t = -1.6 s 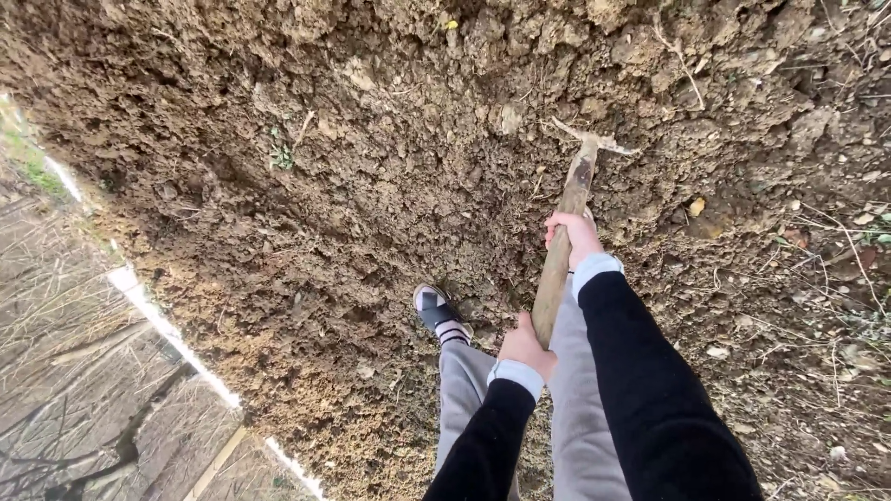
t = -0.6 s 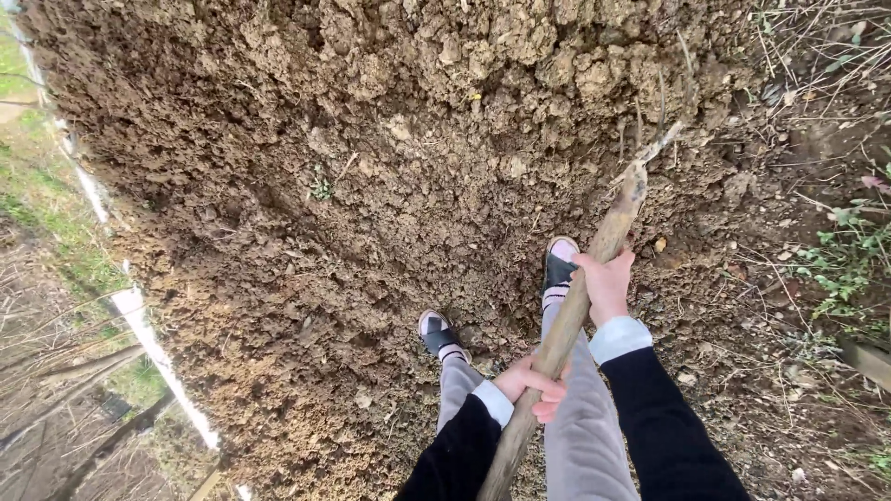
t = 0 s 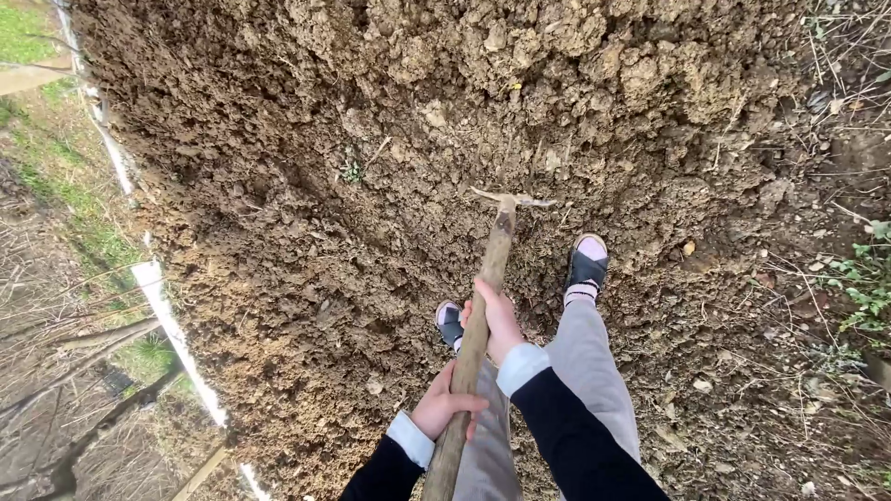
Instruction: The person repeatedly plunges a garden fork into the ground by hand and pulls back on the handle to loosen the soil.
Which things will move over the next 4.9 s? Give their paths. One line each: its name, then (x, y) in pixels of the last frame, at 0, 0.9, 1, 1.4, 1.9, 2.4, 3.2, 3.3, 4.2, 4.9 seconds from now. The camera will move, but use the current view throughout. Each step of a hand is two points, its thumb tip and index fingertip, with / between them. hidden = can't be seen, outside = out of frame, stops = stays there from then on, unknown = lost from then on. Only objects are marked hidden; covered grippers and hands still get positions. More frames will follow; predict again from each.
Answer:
garden fork with wooden handle: (486, 289) (458, 255) (458, 249) (462, 221) (453, 231) (463, 236) (498, 244) (509, 236) (529, 267) (516, 326)
left hand: (491, 404)/(479, 375) (470, 326)/(458, 332) (473, 315)/(459, 322) (477, 281)/(465, 285) (456, 303)/(450, 284) (460, 328)/(447, 311) (498, 359)/(486, 337) (507, 356)/(504, 338) (513, 408)/(505, 382) (517, 434)/(504, 406)
right hand: (473, 277)/(475, 291) (451, 225)/(457, 245) (452, 219)/(457, 237) (452, 193)/(461, 210) (441, 213)/(447, 225) (441, 247)/(450, 248) (473, 261)/(486, 257) (487, 251)/(505, 243) (516, 265)/(533, 264) (505, 300)/(510, 307)

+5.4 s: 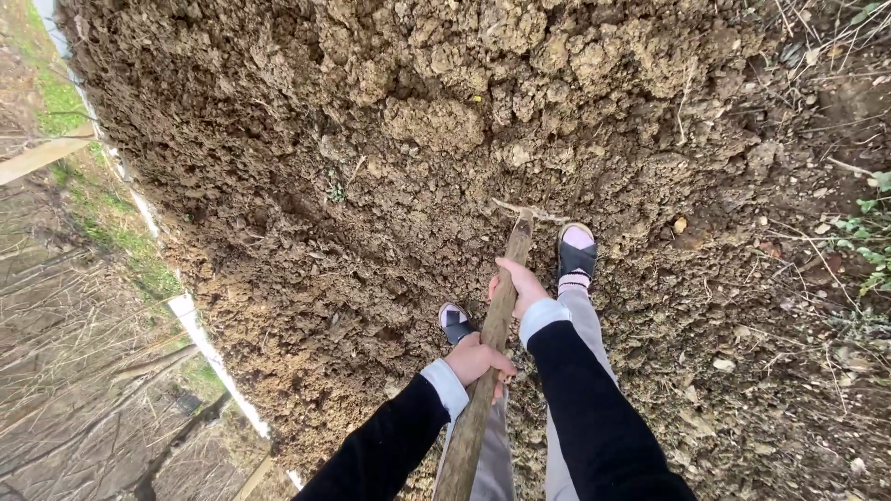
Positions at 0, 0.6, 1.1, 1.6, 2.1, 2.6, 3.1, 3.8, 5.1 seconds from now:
garden fork with wooden handle: (504, 295) (515, 246) (505, 255) (517, 251) (524, 264) (540, 249) (575, 285) (610, 317) (606, 251)
left hand: (516, 375)/(505, 369) (528, 316)/(514, 302) (496, 341)/(491, 323) (500, 350)/(493, 332) (499, 373)/(492, 343) (492, 388)/(493, 367) (529, 401)/(515, 388) (608, 400)/(586, 378) (582, 336)/(571, 316)
right hand: (493, 258)/(500, 272) (498, 230)/(511, 234) (489, 253)/(496, 259) (498, 258)/(504, 261) (503, 269)/(511, 272) (514, 257)/(541, 251) (557, 268)/(568, 269) (628, 264)/(616, 281) (591, 241)/(594, 243)

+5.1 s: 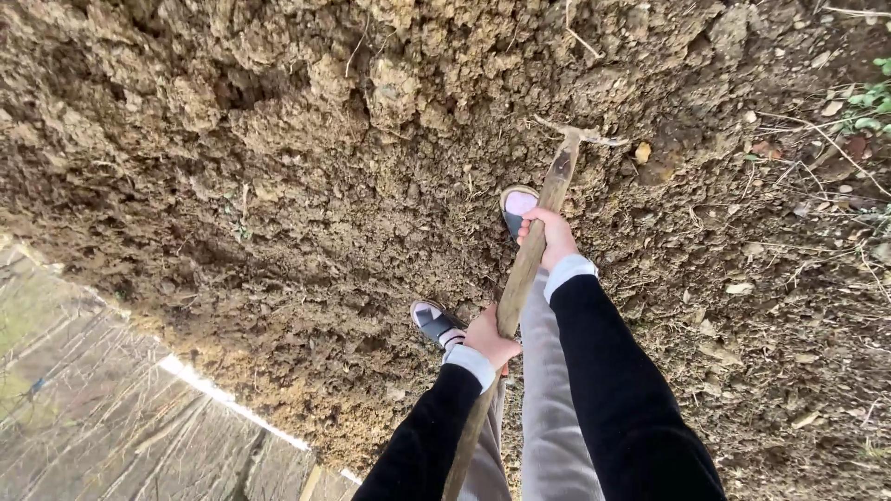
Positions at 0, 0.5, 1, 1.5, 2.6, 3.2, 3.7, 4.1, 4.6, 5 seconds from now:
garden fork with wooden handle: (537, 230) (524, 247) (514, 302) (354, 428) (262, 430) (247, 396) (206, 370) (205, 336) (264, 325) (284, 312)
left hand: (520, 356)/(509, 327) (484, 373)/(488, 341) (475, 471)/(467, 462) outside (280, 475)/(286, 474) (255, 449)/(260, 450) (201, 431)/(202, 443) (204, 390)/(202, 402) (280, 409)/(286, 382) (312, 404)/(316, 371)
right hand: (523, 216)/(528, 217) (508, 236)/(519, 237) (492, 284)/(540, 261) (346, 396)/(359, 410) (246, 397)/(270, 394) (240, 356)/(263, 360) (210, 333)/(238, 335) (204, 302)/(234, 303) (255, 319)/(282, 308) (283, 319)/(293, 318)

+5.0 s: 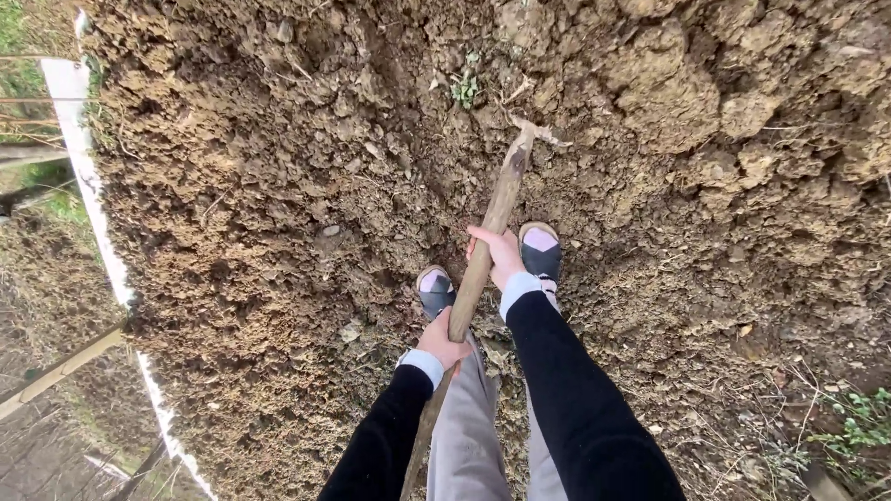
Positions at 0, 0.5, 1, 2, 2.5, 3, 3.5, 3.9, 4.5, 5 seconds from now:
garden fork with wooden handle: (490, 230) (495, 218) (496, 241) (520, 256) (450, 317) (395, 318) (412, 264) (424, 200) (437, 203) (445, 210)
left hand: (482, 355)/(458, 308) (463, 339)/(455, 318) (461, 365)/(452, 346) (474, 446)/(477, 422) outside/(436, 446) (398, 438)/(394, 427) (425, 351)/(410, 366) (438, 284)/(422, 293) (450, 310)/(445, 288) (459, 330)/(453, 301)
right hand: (465, 229)/(474, 237) (473, 226)/(479, 230) (474, 248)/(479, 253) (488, 252)/(538, 236) (435, 288)/(444, 293) (401, 250)/(399, 276) (418, 186)/(425, 211) (418, 144)/(432, 161) (419, 177)/(429, 179) (437, 197)/(445, 207)

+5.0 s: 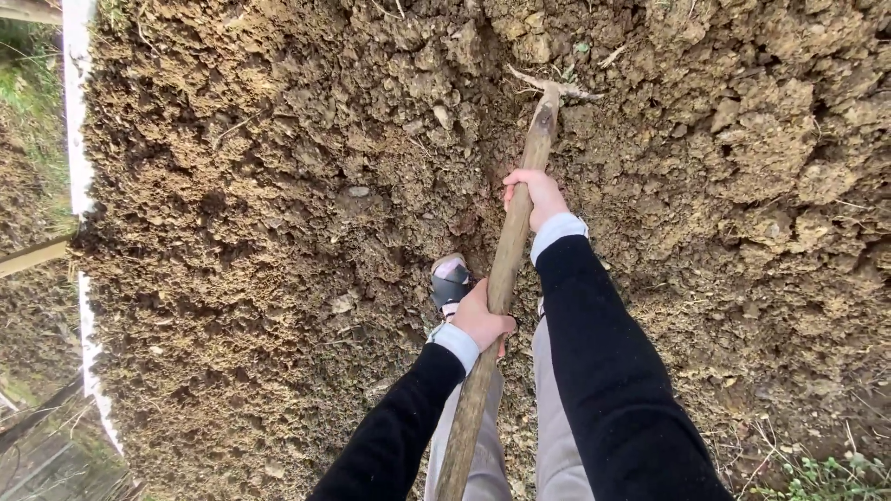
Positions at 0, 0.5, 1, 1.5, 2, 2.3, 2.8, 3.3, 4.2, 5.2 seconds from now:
garden fork with wooden handle: (521, 198) (522, 194) (525, 225) (568, 272) (611, 314) (594, 311) (535, 397) (542, 369) (582, 277) (563, 249)
left hand: (519, 332)/(507, 297) (503, 322)/(483, 295) (498, 365)/(482, 341) (524, 427)/(511, 399) outside/(539, 473) (513, 499)/(505, 442) outside outside/(500, 457) (605, 383)/(585, 356) (517, 371)/(509, 337)
right hand: (505, 181)/(511, 194) (498, 201)/(511, 198) (495, 238)/(508, 235) (548, 257)/(585, 247) (576, 300)/(629, 280) (574, 315)/(576, 332) (549, 343)/(511, 374) (566, 303)/(534, 323) (597, 212)/(571, 233) (553, 228)/(554, 237)

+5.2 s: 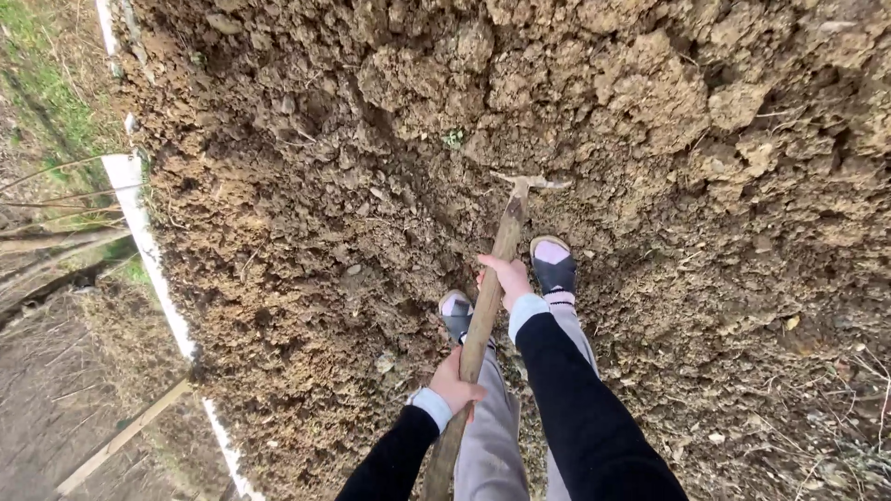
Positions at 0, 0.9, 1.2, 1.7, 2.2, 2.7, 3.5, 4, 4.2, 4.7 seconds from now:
garden fork with wooden handle: (494, 271) (515, 288) (544, 283) (525, 335) (535, 396) (570, 401) (623, 317) (615, 284) (592, 283) (561, 279)
left hand: (483, 393)/(476, 362) (495, 408)/(489, 394) (501, 430)/(501, 406) outside/(461, 488) outside outside (645, 437)/(626, 426) (624, 399)/(602, 367) (587, 408)/(572, 377) (516, 391)/(506, 355)
right hand: (478, 257)/(486, 262) (501, 280)/(506, 283) (527, 276)/(539, 281) (518, 291)/(560, 283) (514, 359)/(527, 371) (554, 341)/(560, 355) (594, 285)/(592, 293) (593, 261)/(590, 267) (565, 268)/(567, 273) (543, 264)/(550, 266)

